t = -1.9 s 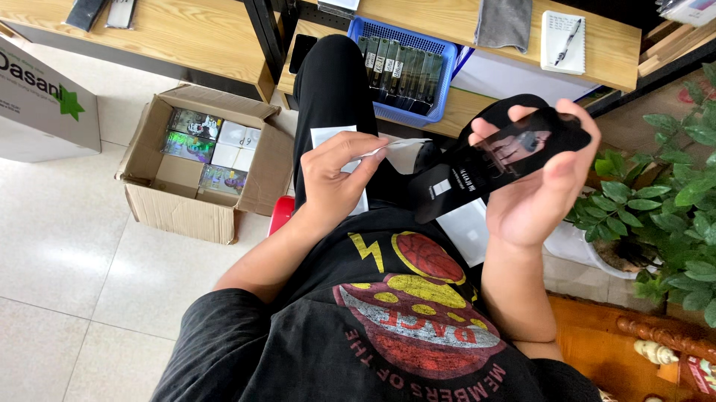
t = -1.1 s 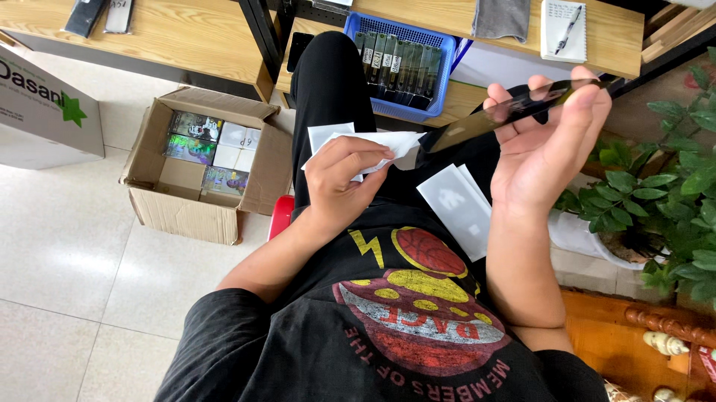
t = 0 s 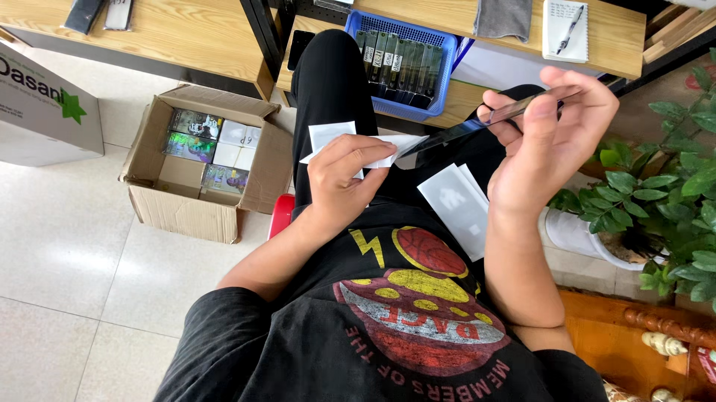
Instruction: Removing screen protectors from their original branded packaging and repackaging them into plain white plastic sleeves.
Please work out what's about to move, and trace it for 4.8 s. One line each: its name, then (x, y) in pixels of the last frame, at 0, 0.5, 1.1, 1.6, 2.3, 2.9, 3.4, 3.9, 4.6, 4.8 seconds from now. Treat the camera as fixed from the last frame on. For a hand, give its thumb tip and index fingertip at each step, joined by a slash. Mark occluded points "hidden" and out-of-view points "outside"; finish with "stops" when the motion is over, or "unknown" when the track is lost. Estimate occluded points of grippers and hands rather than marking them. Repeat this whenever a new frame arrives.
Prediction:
black glass screen protector: (487, 122) (447, 128) (434, 124) (425, 122) hidden hidden hidden hidden hidden hidden
white plastic sleeve: (386, 150) (380, 161) (400, 175) (405, 164) (446, 147) (464, 212) (472, 209) (472, 209) hidden hidden
white plastic sleeve: (333, 136) (333, 136) (333, 136) (333, 136) (333, 136) (344, 167) (367, 153) (352, 181) (360, 203) (410, 232)
black glass screen protector: hidden hidden hidden hidden hidden hidden hidden hidden (388, 109) (426, 147)
left hand: (386, 156)/(392, 150) (397, 157)/(399, 145) (401, 158)/(405, 134) (388, 140)/(389, 140) (364, 121)/(359, 101) (348, 142)/(350, 124) (362, 125)/(352, 110) (335, 147)/(397, 101) (356, 146)/(418, 156) (382, 167)/(435, 187)
right hand: (544, 97)/(560, 86) (475, 112)/(531, 76) (469, 80)/(467, 91) (451, 97)/(446, 100) (468, 139)/(461, 143) (477, 201)/(478, 188) (402, 193)/(395, 193) (380, 209)/(379, 205) (451, 168)/(429, 145) (468, 159)/(403, 109)

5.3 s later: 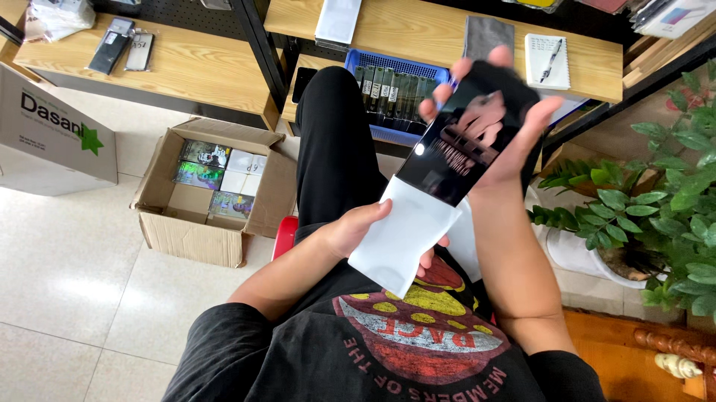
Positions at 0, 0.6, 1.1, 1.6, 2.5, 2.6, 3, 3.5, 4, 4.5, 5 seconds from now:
white plastic sleeve: (403, 236) (353, 259) (303, 305) (329, 236) (335, 196) (343, 204) (374, 206) (374, 187) (374, 167) (383, 166) (410, 193)
black glass screen protector: (468, 134) (406, 205) (389, 217) (385, 204) (360, 175) (371, 186) (388, 196) (381, 185) (376, 153) (378, 158) (407, 193)
left hand: (388, 191)/(445, 231) (373, 166)/(414, 172) (368, 161)/(414, 198) (370, 151)/(416, 166) (324, 138)/(364, 104) (336, 145)/(375, 112) (350, 157)/(391, 132) (346, 146)/(385, 111) (324, 101)/(395, 91) (340, 111)/(380, 84) (380, 151)/(423, 127)
right hand: (557, 99)/(491, 55) (452, 159)/(402, 139) (429, 171)/(389, 151) (414, 200)/(408, 136) (383, 259)/(361, 208) (384, 241)/(366, 187) (383, 205)/(380, 143) (381, 214)/(381, 154) (372, 267)/(355, 217) (389, 262)/(372, 214) (423, 202)/(419, 139)

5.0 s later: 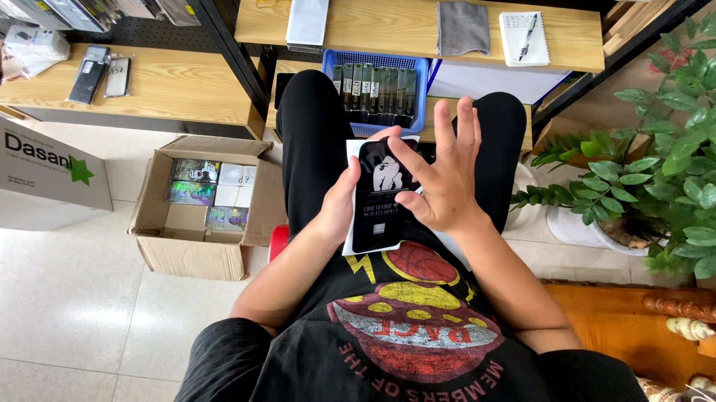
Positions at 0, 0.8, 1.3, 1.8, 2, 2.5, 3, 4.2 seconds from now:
white plastic sleeve: (364, 203) (356, 200) (347, 191) (326, 180) (323, 181) (349, 195) (360, 203) (364, 181)
black glass screen protector: (383, 194) (375, 191) (365, 179) (340, 164) (339, 167) (365, 186) (380, 200) (382, 183)
left hand: (349, 156)/(392, 126) (340, 156)/(388, 121) (329, 135)/(367, 104) (294, 122)/(332, 91) (290, 124)/(331, 93) (324, 143)/(371, 118) (355, 150)/(388, 127) (371, 200)/(373, 141)
right hand: (397, 202)/(387, 139) (397, 193)/(401, 126) (353, 252)/(337, 194) (371, 268)/(341, 227) (398, 239)/(381, 190) (395, 227)/(375, 176) (368, 206)/(361, 145) (374, 194)/(374, 140)

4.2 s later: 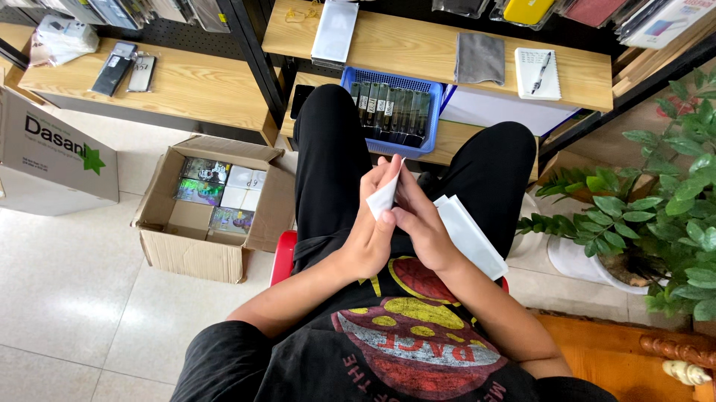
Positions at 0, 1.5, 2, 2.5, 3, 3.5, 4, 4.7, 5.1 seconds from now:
white plastic sleeve: (383, 195) (368, 206) (377, 208) (377, 185) (374, 180) (373, 184) (372, 191) (376, 193) (387, 186)
black glass screen protector: (398, 199) (440, 205) (446, 205) (483, 162) (418, 209) (416, 210) (410, 212) (412, 208) (475, 186)
left hand: (388, 214)/(394, 158) (352, 170)/(375, 175) (370, 182)/(367, 187) (381, 191)/(374, 188) (374, 187)/(374, 182) (368, 184)/(369, 181) (375, 190)/(378, 186) (380, 188)/(381, 184) (380, 188)/(369, 200)
right hand: (389, 209)/(393, 157) (495, 175)/(430, 143) (503, 175)/(435, 144) (557, 147)/(534, 101) (418, 223)/(405, 160) (412, 218)/(399, 159) (405, 225)/(390, 168) (409, 221)/(394, 163) (538, 150)/(478, 111)

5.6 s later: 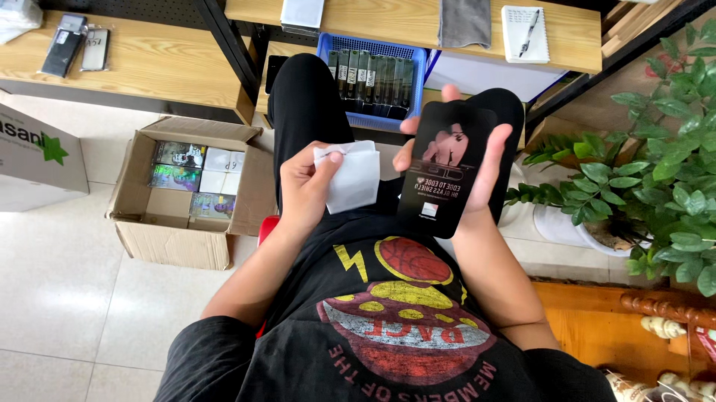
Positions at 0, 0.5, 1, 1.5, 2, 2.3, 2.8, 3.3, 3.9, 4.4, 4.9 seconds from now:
white plastic sleeve: (350, 176) (359, 172) (365, 171) (347, 179) (367, 167) (365, 181) (360, 201) (367, 181) (369, 174) (459, 208) (433, 160)
black glass screen protector: (446, 168) (454, 134) (434, 117) (413, 126) (385, 119) (373, 122) (372, 147) (375, 134) hidden hidden hidden
small bunch of white sleeves: (416, 230) (416, 230) (416, 230) (416, 230) (416, 230) (416, 230) (416, 230) (416, 230) (416, 230) (416, 230) (397, 160)
left hand: (337, 153)/(344, 161) (359, 169)/(362, 164) (361, 171)/(366, 163) (362, 168)/(368, 160) (364, 160)/(365, 163) (366, 160)/(368, 164) (369, 159)/(370, 152) (349, 144)/(347, 148) (349, 132)/(350, 137) (420, 192)/(408, 164) (409, 151)/(401, 116)
right hand: (506, 131)/(446, 91) (524, 102)/(501, 63) (468, 82)/(484, 60) (437, 91)/(478, 62) (421, 103)/(418, 63) (405, 104)/(380, 80) (390, 126)/(380, 119) (395, 128)/(379, 116) (397, 144)/(390, 118) (463, 185)/(469, 187) (429, 159)/(437, 141)

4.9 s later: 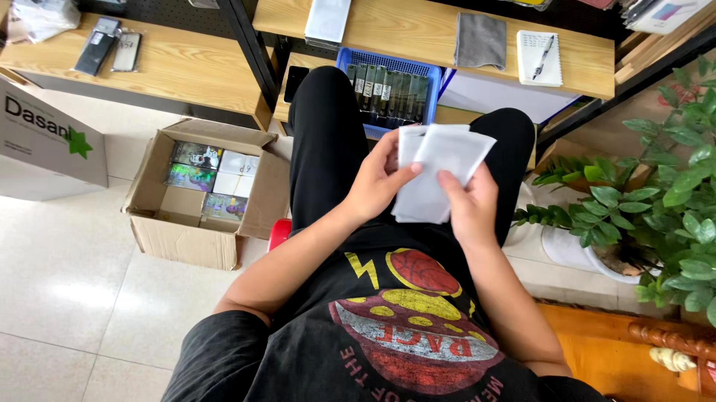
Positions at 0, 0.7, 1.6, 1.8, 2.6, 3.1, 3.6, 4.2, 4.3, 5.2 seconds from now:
white plastic sleeve: (445, 174) (357, 124) (393, 78) (413, 66) (379, 89) (370, 73) (394, 42) hidden hidden hidden
small bunch of white sleeves: (420, 170) (346, 118) (359, 55) (370, 58) (376, 79) (369, 62) (395, 29) hidden hidden hidden
thick stack of white sleeves: (327, 20) (327, 20) (327, 20) (327, 20) (327, 20) (327, 20) (327, 20) (331, 18) (331, 20) (314, 51)
left hand: (423, 165)/(417, 131) (342, 126)/(350, 111) (367, 62)/(369, 66) (359, 64)/(365, 73) (403, 91)/(345, 49) (394, 89)/(330, 35) (410, 54)/(373, 41) (353, 9)/outside (350, 13)/outside (337, 19)/(297, 8)
right hand: (441, 174)/(450, 157) (356, 134)/(353, 124) (387, 87)/(391, 88) (408, 75)/(408, 77) (367, 101)/(381, 92) (355, 94)/(354, 88) (378, 87)/(386, 70) (384, 89)/(380, 84) (384, 91)/(380, 86) (367, 94)/(364, 76)

